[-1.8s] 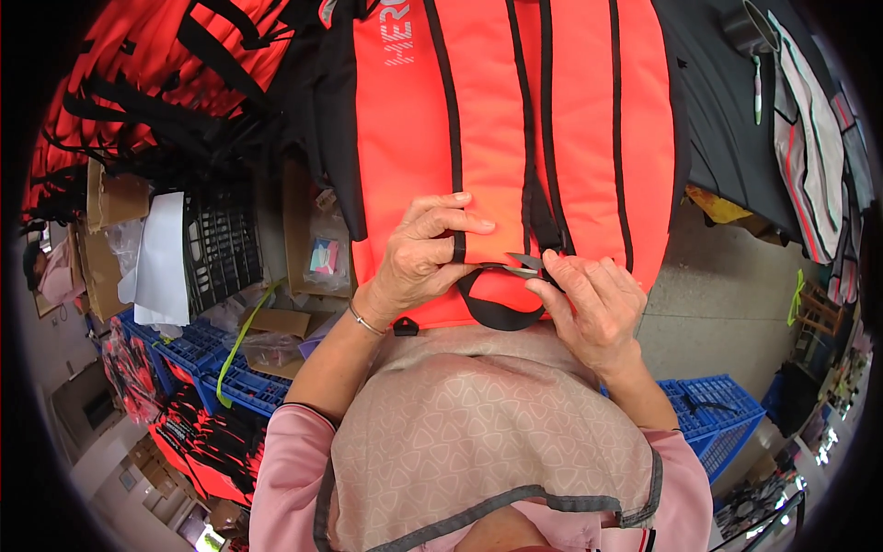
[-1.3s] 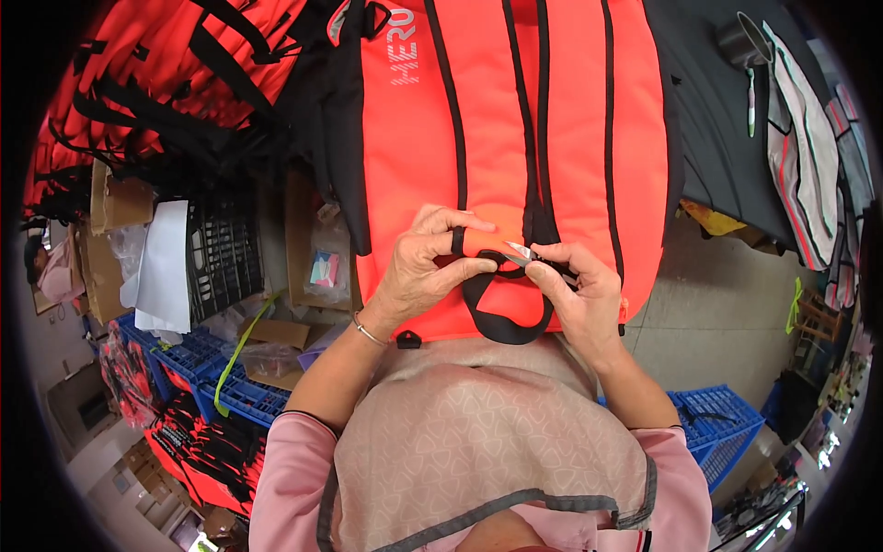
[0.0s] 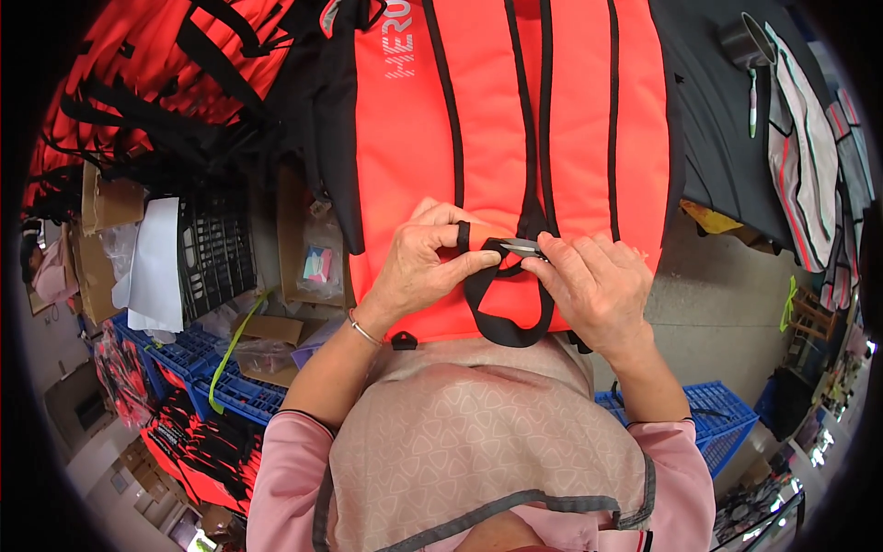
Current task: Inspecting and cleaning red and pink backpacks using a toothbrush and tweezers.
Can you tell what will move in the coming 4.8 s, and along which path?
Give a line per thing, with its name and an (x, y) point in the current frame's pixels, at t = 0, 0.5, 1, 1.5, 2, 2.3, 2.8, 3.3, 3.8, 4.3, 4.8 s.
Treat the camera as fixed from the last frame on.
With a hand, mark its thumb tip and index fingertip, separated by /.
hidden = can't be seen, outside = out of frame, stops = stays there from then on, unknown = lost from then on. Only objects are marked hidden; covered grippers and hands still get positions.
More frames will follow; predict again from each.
thread snips with orange cord: (538, 250) (536, 250) (550, 246) (542, 251) (550, 280) (503, 289) (548, 255) (549, 257) (560, 272) (546, 269) (563, 264)
right hand: (530, 264)/(547, 238) (531, 265)/(552, 240) (541, 252)/(550, 240) (535, 253)/(546, 245) (520, 279)/(540, 238) (522, 277)/(503, 258) (541, 253)/(543, 240) (538, 268)/(546, 263) (533, 276)/(547, 255) (542, 265)/(536, 249) (547, 262)/(545, 234)

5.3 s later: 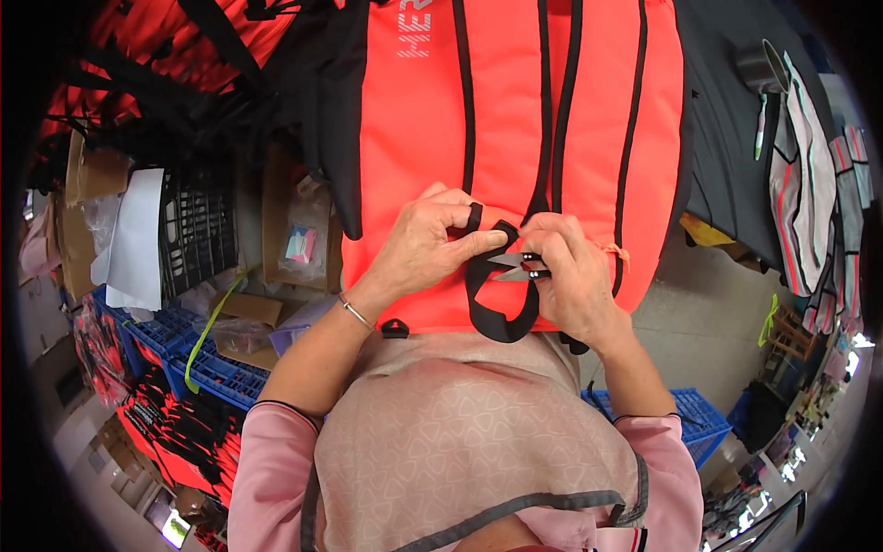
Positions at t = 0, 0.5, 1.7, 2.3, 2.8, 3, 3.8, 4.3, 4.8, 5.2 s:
neon red HERO backpack: (520, 131) (520, 131) (518, 131) (519, 130) (522, 131) (524, 127) (520, 150) stops
thread snips with orange cord: (530, 266) (557, 259) (528, 260) (502, 264) (504, 253) (539, 276) (564, 299) (549, 294) (550, 287) (549, 285)
left hand: (496, 244)/(482, 234) (501, 244)/(490, 236) (501, 241)/(496, 228) (495, 230)/(489, 230) (497, 235)/(490, 231) (491, 237)/(486, 233) (485, 294)/(496, 269) (483, 294)/(496, 269) (476, 290)/(447, 283) (479, 288)/(442, 280)
right hand: (536, 260)/(527, 243) (545, 259)/(548, 233) (547, 258)/(538, 240) (510, 244)/(511, 232) (522, 251)/(509, 236) (536, 280)/(532, 262) (550, 313)/(574, 283) (541, 309)/(564, 284) (545, 299)/(561, 282) (544, 300)/(558, 274)

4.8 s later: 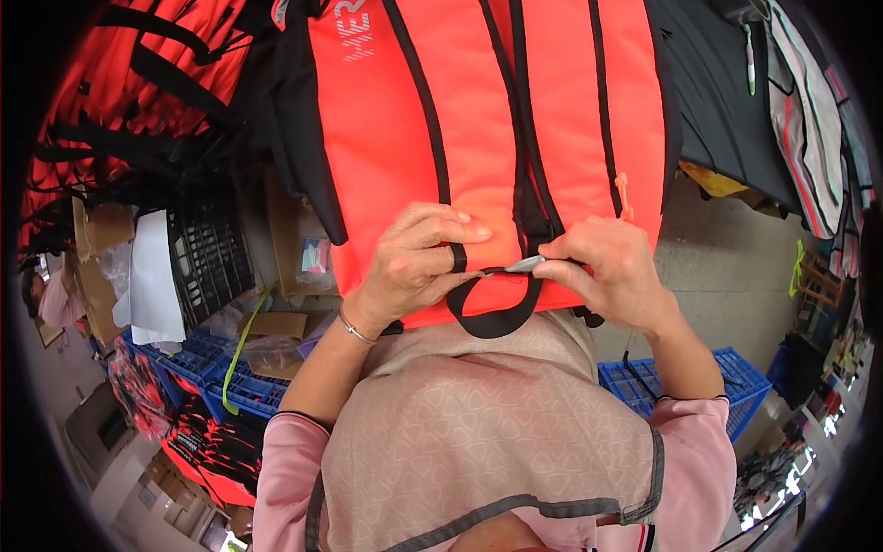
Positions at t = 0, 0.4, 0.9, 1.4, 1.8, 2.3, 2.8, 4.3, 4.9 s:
thread snips with orange cord: (545, 262) (543, 261) (538, 254) (551, 268) (531, 280) (528, 269) (526, 265) (537, 221) (673, 209)
left hand: (472, 276)/(440, 273) (475, 274)/(435, 271) (479, 269)/(437, 267) (488, 255)/(480, 234) (486, 248)/(483, 223) (487, 239)/(487, 217) (488, 231)/(491, 210) (473, 194)/(465, 200) (460, 274)/(420, 281)
right hand: (541, 275)/(556, 256) (541, 276)/(550, 247) (539, 270)/(550, 245) (526, 285)/(541, 236) (532, 264)/(527, 248) (525, 261)/(523, 229) (526, 253)/(518, 238) (530, 228)/(521, 213) (649, 180)/(649, 184)

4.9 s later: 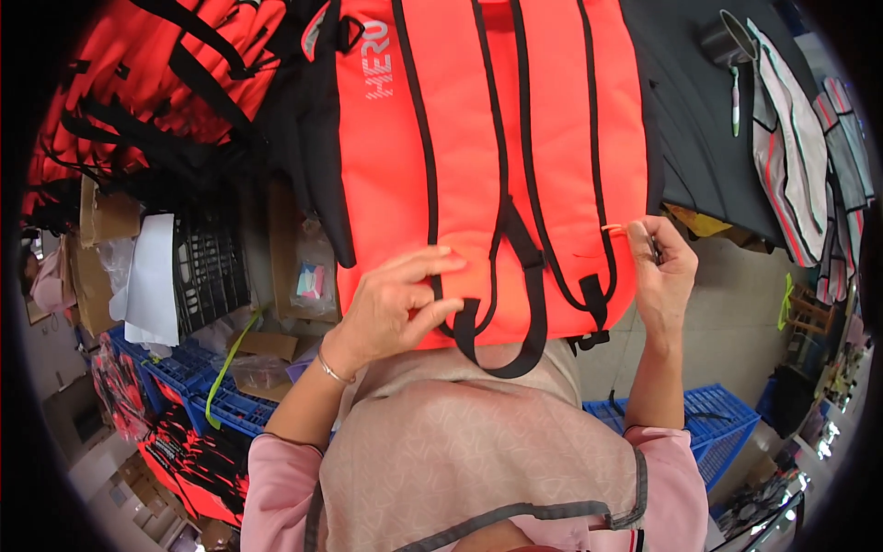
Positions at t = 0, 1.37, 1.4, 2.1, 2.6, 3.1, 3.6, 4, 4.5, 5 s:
neon red HERO backpack: (494, 159) (491, 156) (492, 155) (478, 153) (479, 147) (481, 142) (480, 146) (480, 146) (470, 142) (464, 113)
thread snips with orange cord: (653, 248) (430, 72) (430, 71) (694, 93) stops
white and green toothbrush: (735, 102) (735, 102) (735, 102) (735, 102) (742, 100) (751, 56) (751, 58) (755, 71) (754, 75) (715, 60)
left hand: (457, 304)/(419, 310) (490, 265)/(492, 193) (490, 262)/(491, 193) (453, 217)/(429, 123) (452, 218)/(419, 130) (450, 220)/(418, 133) (374, 189)/(370, 147) (348, 291)/(298, 249) (357, 261)/(344, 211) (334, 106)/(326, 70)
right hand: (631, 223)/(632, 227) (438, 62)/(420, 37) (438, 65)/(419, 40) (687, 93)/(686, 93) (734, 121)/(743, 120) (758, 62)/(753, 64) (763, 70)/(758, 70) (768, 88)/(768, 83) (751, 97)/(749, 90) (716, 88)/(707, 79)

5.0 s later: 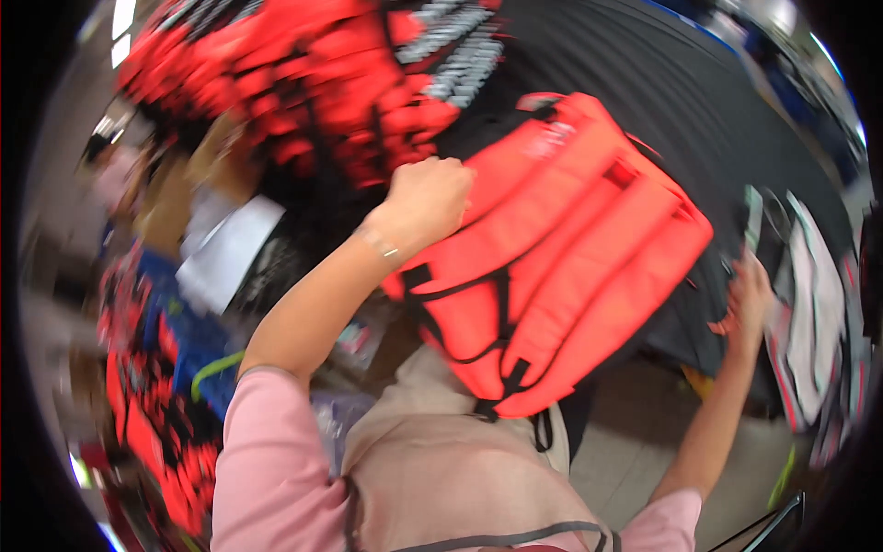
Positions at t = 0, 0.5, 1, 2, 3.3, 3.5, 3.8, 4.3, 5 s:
neon red HERO backpack: (545, 248) (527, 254) (511, 268) (516, 273) (510, 283) stops
white and green toothbrush: (751, 235) (733, 236) (660, 243) (652, 241) (616, 198) (584, 169) (604, 182) (592, 183) (605, 187)
left hand: (460, 207)/(463, 176) (637, 258)/(652, 205) (602, 293)/(622, 263) (604, 293)/(623, 267) (557, 236)/(562, 194) stops
right hand: (746, 261)/(742, 253) (728, 274)/(721, 265) (679, 278)/(675, 268) (678, 278)/(680, 277) (639, 233)/(638, 227) (604, 204)/(600, 194) (642, 228)/(633, 204) (626, 233)/(618, 216) (635, 225)/(630, 212)

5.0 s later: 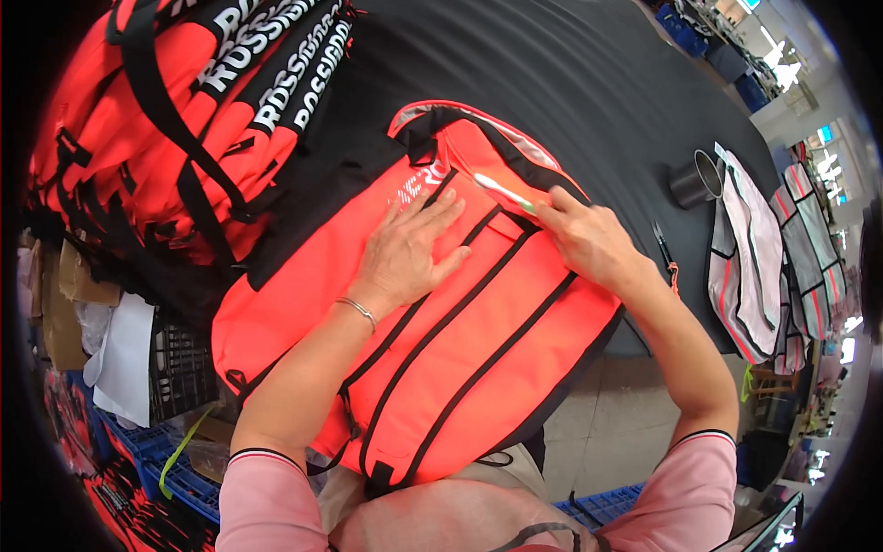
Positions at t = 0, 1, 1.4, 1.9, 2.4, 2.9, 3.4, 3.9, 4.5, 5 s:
neon red HERO backpack: (424, 297) (426, 290) (425, 292) (424, 289) (426, 290) (425, 288) (422, 296) (443, 288) (447, 291) (437, 315)
white and green toothbrush: (515, 197) (546, 227) (489, 178) (523, 205) (549, 228) (505, 191) (485, 173) (653, 220) (694, 262) (694, 262)
left hand: (464, 251)/(461, 202) (460, 251)/(457, 201) (464, 251)/(457, 203) (464, 251)/(458, 203) (459, 251)/(455, 202) (461, 251)/(456, 203) (467, 247)/(461, 198) (430, 238)/(428, 191) (453, 206)/(429, 171) (288, 295)/(270, 264)
right hand: (553, 227)/(545, 212) (590, 259)/(575, 234) (530, 208)/(520, 192) (567, 235)/(553, 214) (598, 257)/(588, 241) (546, 221)/(539, 205) (520, 199)/(519, 192) (664, 274)/(664, 254) (677, 283)/(675, 270) (654, 313)/(651, 296)

